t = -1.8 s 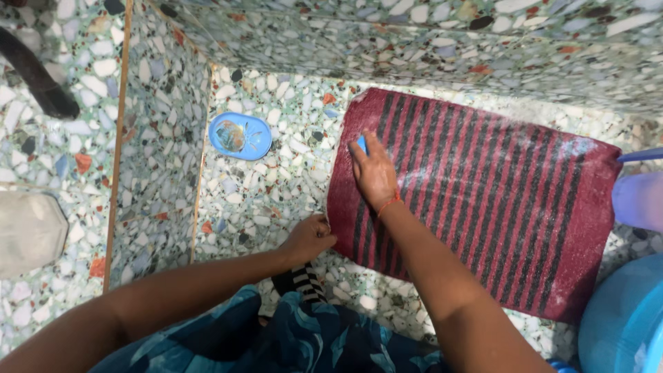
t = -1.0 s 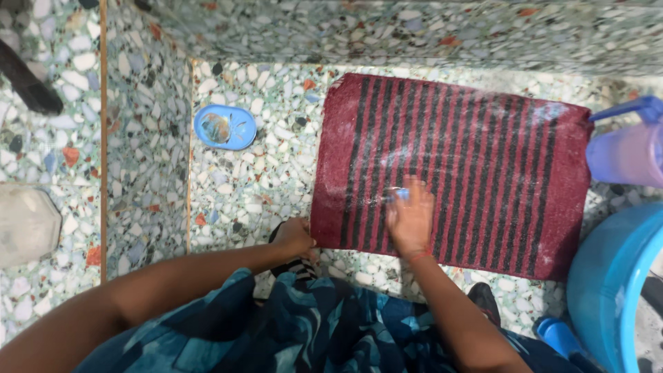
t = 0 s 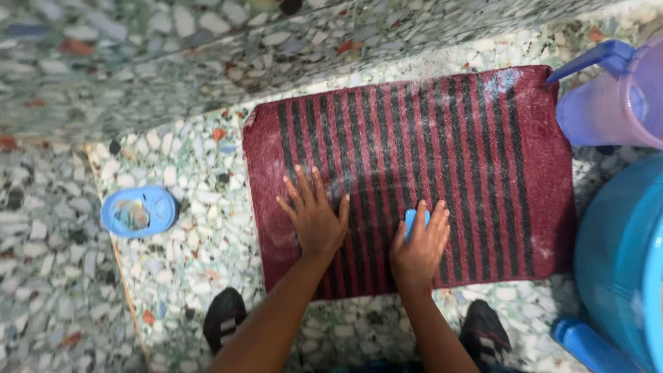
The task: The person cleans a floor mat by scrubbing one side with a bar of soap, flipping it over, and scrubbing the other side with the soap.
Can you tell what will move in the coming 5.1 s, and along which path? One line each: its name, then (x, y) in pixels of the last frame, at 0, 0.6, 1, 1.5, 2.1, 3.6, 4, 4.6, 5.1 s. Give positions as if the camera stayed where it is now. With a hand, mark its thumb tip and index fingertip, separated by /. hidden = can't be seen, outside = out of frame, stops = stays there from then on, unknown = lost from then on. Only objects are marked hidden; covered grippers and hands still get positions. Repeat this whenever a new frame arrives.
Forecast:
blue bar of soap: (416, 226) (385, 229) (501, 158) (458, 159) (353, 213) (487, 72) (488, 93) (554, 139) (335, 179)
left hand: (347, 197)/(313, 171) (332, 243)/(307, 213) (325, 240)/(306, 212) (329, 243)/(310, 213) (329, 242)/(307, 212) (311, 157)/(277, 129) stops
right hand: (403, 219)/(426, 199) (369, 223)/(382, 200) (470, 152)/(486, 135) (371, 175)/(375, 149) (320, 207)/(310, 187) (471, 82)/(474, 64) (485, 103)/(492, 79) (542, 146)/(560, 124) (334, 186)/(337, 159)

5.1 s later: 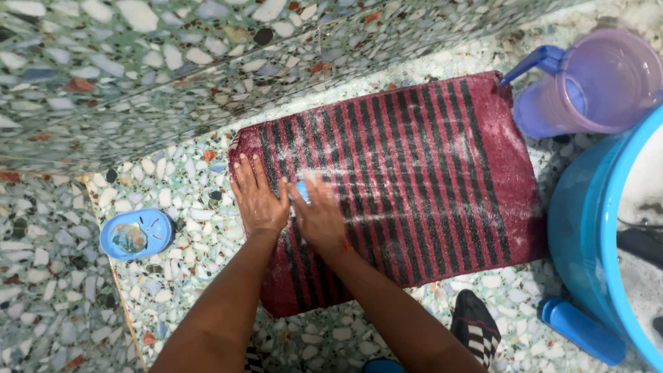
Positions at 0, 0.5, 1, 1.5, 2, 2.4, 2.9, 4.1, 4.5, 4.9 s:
blue bar of soap: (307, 195) (400, 119) (311, 143) (240, 143) (236, 156) (232, 158) (274, 285) (421, 215) (416, 239) (431, 236)
left hand: (283, 179)/(252, 157) (282, 177)/(251, 155) (331, 143)/(294, 130) (253, 158)/(256, 134) (325, 253)/(331, 218) (231, 224)/(231, 200) (287, 168)/(261, 142) (299, 212)/(285, 187) stops
right hand: (308, 202)/(308, 178) (394, 124)/(406, 108) (400, 162)/(423, 137) (397, 164)/(421, 143) (386, 163)/(417, 144) (233, 183)/(215, 159) (282, 288)/(275, 271) (410, 220)/(422, 199) (395, 240)/(424, 227) (411, 238)/(422, 214)

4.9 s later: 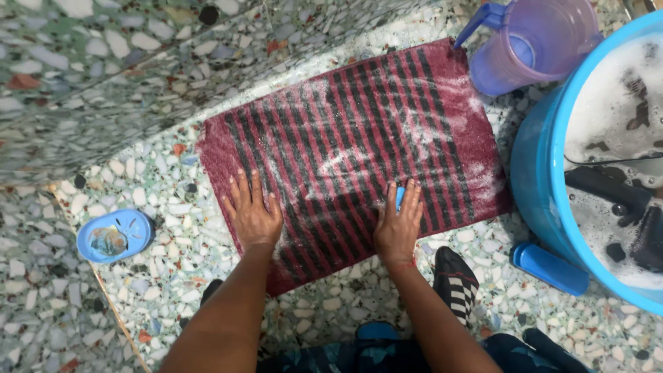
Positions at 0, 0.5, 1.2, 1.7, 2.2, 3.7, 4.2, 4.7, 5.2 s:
blue bar of soap: (400, 202) (417, 208) (416, 184) (392, 187) (340, 158) (378, 127) (343, 87) (455, 97) (370, 193)
left hand: (271, 194)/(253, 170) (274, 193)/(256, 169) (272, 195)/(254, 171) (269, 194)/(252, 172) (272, 198)/(250, 173) (307, 165)/(287, 137) stops
right hand: (382, 206)/(389, 182) (412, 194)/(411, 170) (402, 182)/(413, 166) (380, 199)/(372, 177) (342, 160)/(330, 144) (374, 136)/(366, 122) (346, 97)/(332, 83) (445, 109)/(449, 87) (347, 189)/(351, 169)

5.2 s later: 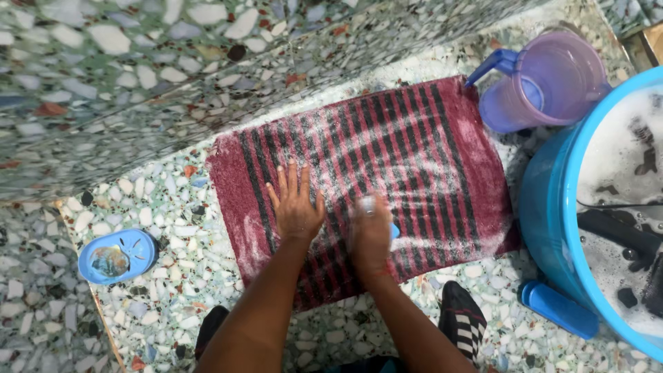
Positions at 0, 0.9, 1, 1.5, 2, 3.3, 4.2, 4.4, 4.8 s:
blue bar of soap: (379, 222) (435, 207) (435, 211) (499, 280) (490, 332) stops
blue scrub brush: (560, 309) (560, 309) (560, 309) (560, 309) (567, 317) (458, 121) (423, 148) (419, 136) (298, 245)
maroon and black striped mat: (363, 191) (363, 191) (363, 191) (363, 191) (363, 191) (367, 166) (362, 171) (357, 173) (326, 183)
left hand: (320, 188)/(303, 163) (321, 190)/(305, 163) (323, 193)/(307, 164) (325, 191)/(309, 165) (323, 190)/(306, 163) (332, 167)/(307, 147) (324, 192)/(303, 167) (326, 191)/(304, 167) (324, 305)/(313, 268)
right hand: (356, 217)/(361, 196) (448, 195)/(474, 184) (414, 205)/(435, 183) (488, 276)/(501, 269) (553, 294)/(580, 316) (442, 136)/(460, 113) (411, 159)/(420, 134) (410, 151)/(417, 125) (310, 247)/(298, 222)

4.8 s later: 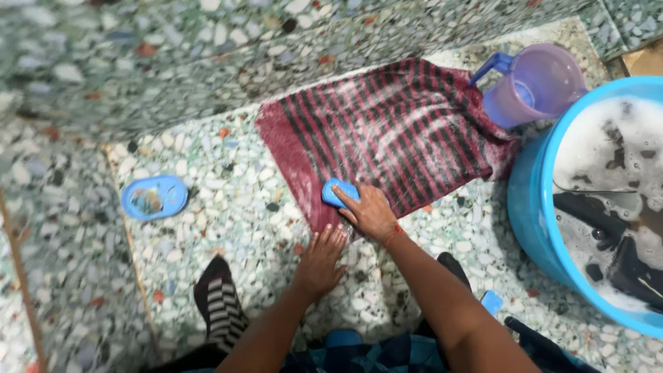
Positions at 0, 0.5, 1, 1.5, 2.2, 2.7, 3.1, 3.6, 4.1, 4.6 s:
blue scrub brush: (347, 197) (318, 214) (313, 198) (308, 193) (305, 234) (283, 187) (303, 176) (284, 174) (285, 125) (350, 114)
left hand: (349, 266)/(342, 232) (332, 293)/(333, 259) (332, 286)/(329, 251) (346, 261)/(342, 227) (346, 311)/(350, 268) (348, 316)/(354, 271) (348, 311)/(353, 266) (344, 303)/(352, 262) (339, 249)/(337, 240) (292, 175)/(271, 151)
right hand: (343, 212)/(337, 188) (318, 222)/(302, 211) (323, 207)/(298, 212) (312, 209)/(296, 196) (311, 243)/(289, 229) (284, 202)/(265, 200) (319, 199)/(300, 189) (295, 195)/(274, 192) (286, 149)/(279, 122) (349, 134)/(346, 114)

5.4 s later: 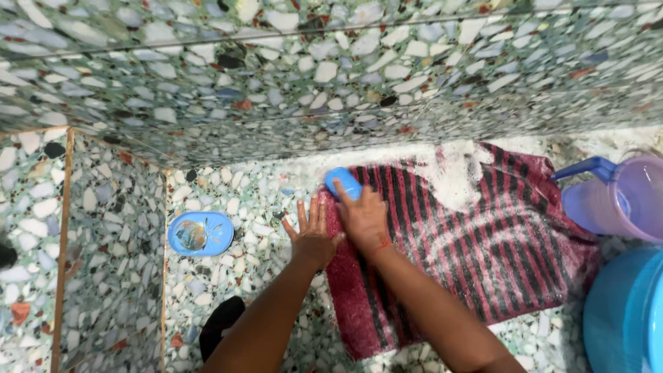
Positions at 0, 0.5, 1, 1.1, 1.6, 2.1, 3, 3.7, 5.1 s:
blue scrub brush: (347, 190) (366, 184) (415, 175) (490, 181) (461, 173) (446, 171) (369, 201) (463, 178) (379, 183)
maroon and black striped mat: (451, 245) (451, 245) (451, 245) (451, 245) (451, 245) (451, 245) (438, 240) (441, 252) (441, 252)
left hand: (342, 233)/(322, 199) (344, 234)/(324, 201) (345, 234)/(323, 203) (344, 234)/(325, 203) (345, 232)/(326, 201) (347, 233)/(327, 202) (284, 200)/(290, 199) (342, 278)/(314, 208) (346, 276)/(315, 206)
right hand: (356, 202)/(359, 188) (365, 199)/(357, 177) (406, 186)/(409, 170) (459, 188)/(463, 160) (442, 180)/(453, 157) (427, 178)/(447, 160) (359, 220)/(367, 192) (451, 191)/(451, 165) (375, 203)/(370, 177)

